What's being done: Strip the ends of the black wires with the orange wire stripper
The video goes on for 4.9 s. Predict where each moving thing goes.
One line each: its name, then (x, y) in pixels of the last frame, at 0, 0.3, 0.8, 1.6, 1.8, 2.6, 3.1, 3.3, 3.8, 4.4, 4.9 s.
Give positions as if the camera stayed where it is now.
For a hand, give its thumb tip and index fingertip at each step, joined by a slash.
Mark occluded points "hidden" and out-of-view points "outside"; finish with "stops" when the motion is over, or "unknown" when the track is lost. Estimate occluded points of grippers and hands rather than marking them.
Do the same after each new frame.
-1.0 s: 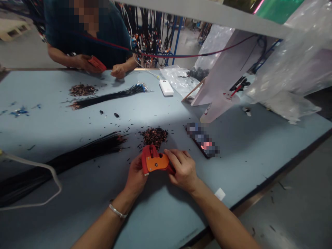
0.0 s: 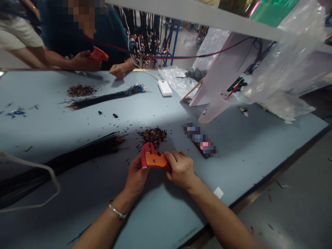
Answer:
orange and red wire stripper: (157, 160) (156, 159) (155, 161) (158, 164) (159, 166) (156, 171) (157, 172) (157, 172) (158, 171) (157, 170) (177, 151)
left hand: (156, 161)/(155, 154) (152, 161)/(153, 153) (155, 160)/(153, 151) (155, 158)/(154, 154) (154, 156)/(153, 156) (155, 158)/(150, 157) (153, 157)/(150, 157) (153, 155)/(150, 157) (154, 158)/(151, 156) (151, 157)/(148, 154) (146, 151)/(147, 153)
right hand: (167, 164)/(163, 156) (166, 163)/(162, 156) (168, 165)/(162, 151) (170, 167)/(164, 154) (170, 168)/(164, 154) (166, 170)/(161, 157) (165, 171)/(162, 158) (165, 171)/(161, 158) (168, 171)/(162, 157) (167, 171)/(162, 156) (174, 168)/(166, 159)

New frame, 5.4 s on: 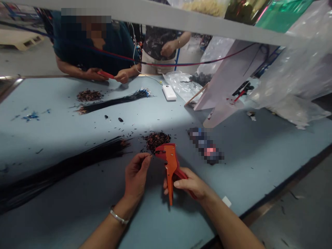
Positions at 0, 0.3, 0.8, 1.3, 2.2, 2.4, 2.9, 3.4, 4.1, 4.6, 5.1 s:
orange and red wire stripper: (172, 164) (173, 162) (174, 162) (173, 161) (159, 164) (160, 163) (161, 161) (158, 157) (164, 162) (165, 169) (158, 173)
single black wire: (152, 155) (153, 156) (153, 156) (154, 157) hidden hidden hidden hidden (145, 152) hidden hidden
left hand: (150, 156)/(151, 158) (151, 157)/(152, 160) (151, 156)/(151, 158) (152, 157)/(153, 160) (158, 165)/(155, 159) (158, 165)/(156, 159) (159, 163)/(158, 159) (157, 161)/(157, 159) (145, 153)/(146, 153) (145, 154)/(147, 154) (149, 163)/(150, 156)
right hand: (174, 185)/(167, 180) (173, 183)/(168, 178) (173, 182)/(169, 178) (171, 180)/(170, 178) (171, 175)/(165, 157) (171, 174)/(165, 157) (170, 171)/(166, 163) (168, 167)/(166, 161) (164, 178)/(161, 168) (168, 184)/(160, 172) (163, 184)/(156, 168)

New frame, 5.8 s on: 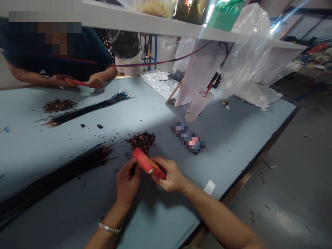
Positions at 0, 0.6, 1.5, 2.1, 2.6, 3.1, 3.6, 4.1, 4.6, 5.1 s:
orange and red wire stripper: (150, 166) (155, 157) (164, 158) (157, 164) (159, 164) (160, 165) (161, 165) (165, 159) (160, 166) (161, 166)
single black wire: hidden (135, 156) (135, 156) (139, 158) (140, 159) (140, 161) (141, 161) (139, 160) (140, 162) (140, 163)
left hand: (142, 164)/(144, 163) (135, 159)/(136, 160) (133, 160)/(136, 159) (136, 161)/(139, 160) (138, 163)/(141, 160) (139, 163)/(141, 161) (140, 163)/(141, 160) (136, 162)/(139, 160) (138, 164)/(141, 162) (138, 165)/(142, 162)
right hand: (153, 176)/(147, 163) (154, 171)/(151, 162) (160, 178)/(153, 170) (163, 186)/(151, 181) (164, 188)/(153, 181) (166, 189)/(155, 182) (166, 188)/(156, 181) (167, 183)/(157, 175) (166, 188)/(157, 182) (166, 189)/(158, 184)

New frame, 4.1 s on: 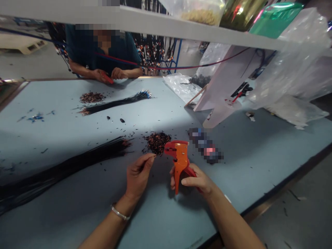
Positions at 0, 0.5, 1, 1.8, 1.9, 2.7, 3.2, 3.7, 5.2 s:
orange and red wire stripper: (181, 160) (176, 166) (177, 167) (177, 167) (177, 168) (175, 166) (174, 165) (187, 154) (176, 160)
right hand: (182, 185)/(171, 175) (180, 190)/(170, 182) (180, 191)/(171, 184) (180, 189)/(172, 184) (180, 189)/(173, 184) (172, 184)/(176, 187) (170, 182)/(177, 188) (180, 171)/(181, 174) (173, 181)/(168, 175)

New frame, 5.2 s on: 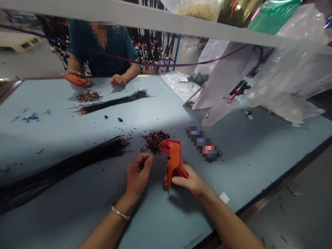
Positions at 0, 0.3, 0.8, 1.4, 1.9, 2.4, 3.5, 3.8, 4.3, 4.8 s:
orange and red wire stripper: (174, 158) (171, 162) (160, 165) (160, 160) (160, 159) (159, 155) (171, 163) (172, 163) (174, 163) (176, 160)
left hand: (152, 156)/(153, 160) (155, 158)/(156, 161) (160, 163)/(158, 158) (159, 161)/(159, 160) (158, 161)/(159, 159) (158, 159)/(158, 158) (151, 154)/(153, 158) (152, 154)/(153, 159) (152, 156)/(155, 157) (152, 157)/(155, 159)
right hand: (172, 180)/(167, 174) (169, 177)/(167, 170) (171, 173)/(166, 156) (170, 170)/(166, 156) (170, 168)/(166, 159) (169, 165)/(167, 161) (174, 184)/(167, 178) (174, 185)/(166, 178) (175, 185)/(167, 178) (177, 182)/(170, 175)

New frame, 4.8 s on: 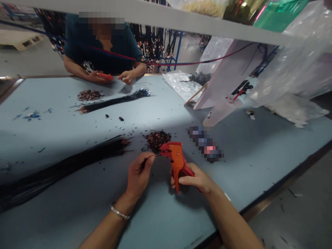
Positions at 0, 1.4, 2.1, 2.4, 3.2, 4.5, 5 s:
orange and red wire stripper: (177, 160) (176, 165) (175, 165) (175, 164) (182, 160) (176, 166) (178, 167)
right hand: (178, 182)/(171, 176) (178, 187)/(171, 180) (178, 186)/(171, 180) (178, 187)/(170, 180) (175, 177)/(171, 170) (183, 191)/(169, 177) (186, 192)/(171, 178)

